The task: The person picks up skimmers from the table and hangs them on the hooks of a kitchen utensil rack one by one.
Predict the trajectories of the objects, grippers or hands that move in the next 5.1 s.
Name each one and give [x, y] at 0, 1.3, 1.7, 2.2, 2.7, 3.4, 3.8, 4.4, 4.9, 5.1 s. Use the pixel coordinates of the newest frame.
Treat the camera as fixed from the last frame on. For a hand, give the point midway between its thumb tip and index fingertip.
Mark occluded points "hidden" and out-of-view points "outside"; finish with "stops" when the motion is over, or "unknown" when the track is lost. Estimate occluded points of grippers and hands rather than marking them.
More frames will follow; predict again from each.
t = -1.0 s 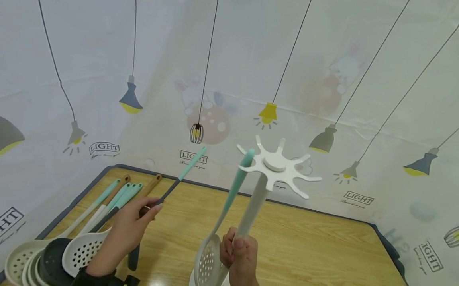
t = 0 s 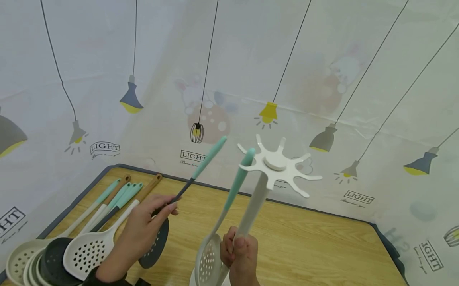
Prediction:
black skimmer with teal handle: [180, 194] [201, 189] [206, 186] [216, 188] [217, 189] [219, 196] [217, 198] [219, 202] stops
left hand: [180, 199] [199, 196] [206, 193] [213, 196] [214, 198] [214, 204] [213, 205] [217, 208] stops

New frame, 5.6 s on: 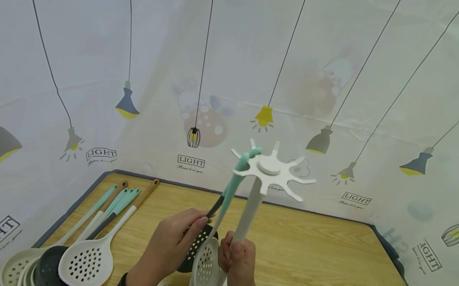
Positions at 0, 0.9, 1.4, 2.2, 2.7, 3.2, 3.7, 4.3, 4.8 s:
black skimmer with teal handle: [217, 205] [230, 204] stops
white skimmer with wooden handle: [118, 225] [118, 225] [118, 225] [118, 225] [118, 225] [118, 225] [126, 217] [126, 221] [127, 222]
left hand: [211, 213] [189, 209] [164, 219] [146, 215] [141, 214] [137, 215] [131, 222] [127, 221] [126, 222]

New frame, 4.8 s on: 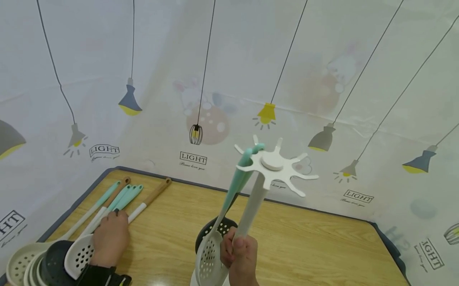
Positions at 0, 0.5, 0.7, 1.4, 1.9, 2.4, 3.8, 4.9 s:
white skimmer with wooden handle: [131, 218] [131, 214] [132, 214] [132, 209] [136, 208] [143, 206] [141, 193] [136, 185]
left hand: [129, 219] [130, 215] [133, 214] [144, 208] [149, 207] [157, 207] [163, 195] [165, 193]

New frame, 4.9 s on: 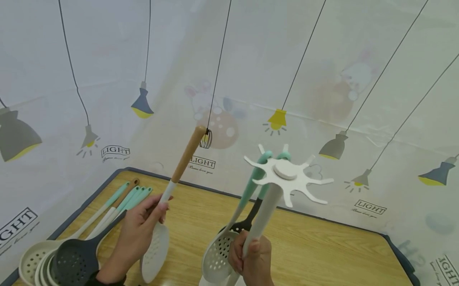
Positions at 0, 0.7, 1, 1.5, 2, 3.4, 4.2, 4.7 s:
white skimmer with wooden handle: [165, 199] [168, 198] [173, 198] [184, 204] [191, 213] [202, 219] [204, 220] [208, 222]
left hand: [174, 196] [176, 196] [181, 198] [190, 206] [197, 214] [204, 221] [206, 222] [209, 224]

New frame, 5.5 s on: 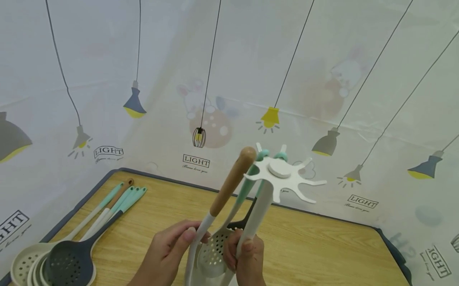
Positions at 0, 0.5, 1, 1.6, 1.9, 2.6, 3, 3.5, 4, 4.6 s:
black skimmer with teal handle: [104, 227] [104, 227] [104, 227] [104, 227] [104, 227] [104, 227] [104, 227] [104, 227] [111, 220] [111, 222]
left hand: [203, 223] [202, 221] [198, 220] [180, 209] [170, 204] [156, 211] [143, 211] [121, 216] [113, 225] [108, 226]

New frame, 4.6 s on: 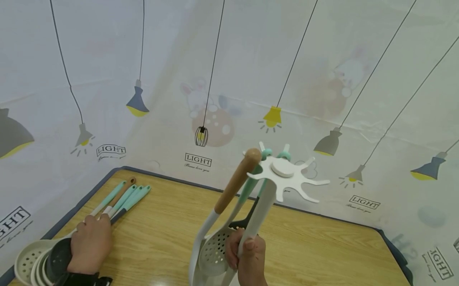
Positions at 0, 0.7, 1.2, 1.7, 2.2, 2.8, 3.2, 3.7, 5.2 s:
black skimmer with teal handle: [114, 219] [114, 222] [116, 218] [122, 212] [133, 210] [142, 209] [147, 207] [147, 206] [166, 210]
left hand: [110, 224] [110, 222] [116, 221] [127, 216] [144, 210] [153, 208] [157, 205] [158, 203] [174, 213]

